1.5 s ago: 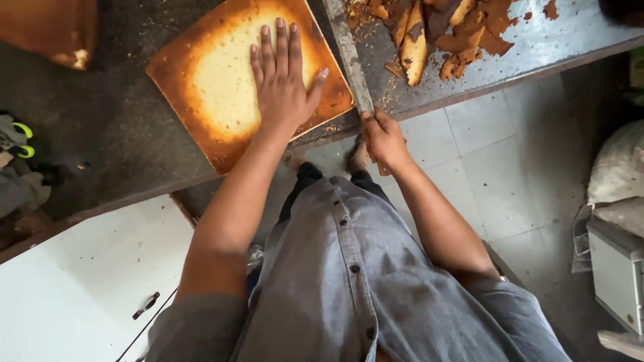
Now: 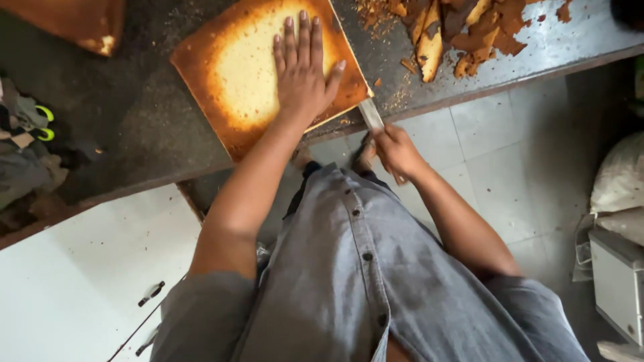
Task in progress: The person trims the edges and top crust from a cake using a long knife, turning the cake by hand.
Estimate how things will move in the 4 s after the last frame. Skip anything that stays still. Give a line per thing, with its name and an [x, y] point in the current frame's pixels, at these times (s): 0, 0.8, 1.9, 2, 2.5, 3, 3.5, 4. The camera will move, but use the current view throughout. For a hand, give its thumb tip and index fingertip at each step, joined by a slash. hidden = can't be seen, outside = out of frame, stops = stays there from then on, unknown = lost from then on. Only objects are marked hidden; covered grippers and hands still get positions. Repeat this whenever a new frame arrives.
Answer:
square sponge cake with browned edges: [270, 70] [269, 70] [263, 60] [261, 57] [269, 53] [268, 58] stops
long knife with wooden handle: [367, 109] [349, 118] [305, 120] [307, 122] [300, 125] [281, 130] [272, 137] [267, 146]
left hand: [342, 63]/[312, 21] [294, 74]/[261, 31] [284, 73]/[256, 28] [263, 84]/[236, 40] [263, 88]/[237, 46] [262, 85]/[236, 45] [261, 89]/[237, 50] [263, 87]/[238, 50]
right hand: [372, 128]/[374, 143] [348, 121]/[351, 134] [300, 122]/[311, 130] [311, 134]/[321, 142] [304, 137]/[313, 149] [282, 134]/[292, 145] [274, 152]/[285, 159] [290, 177]/[298, 180]

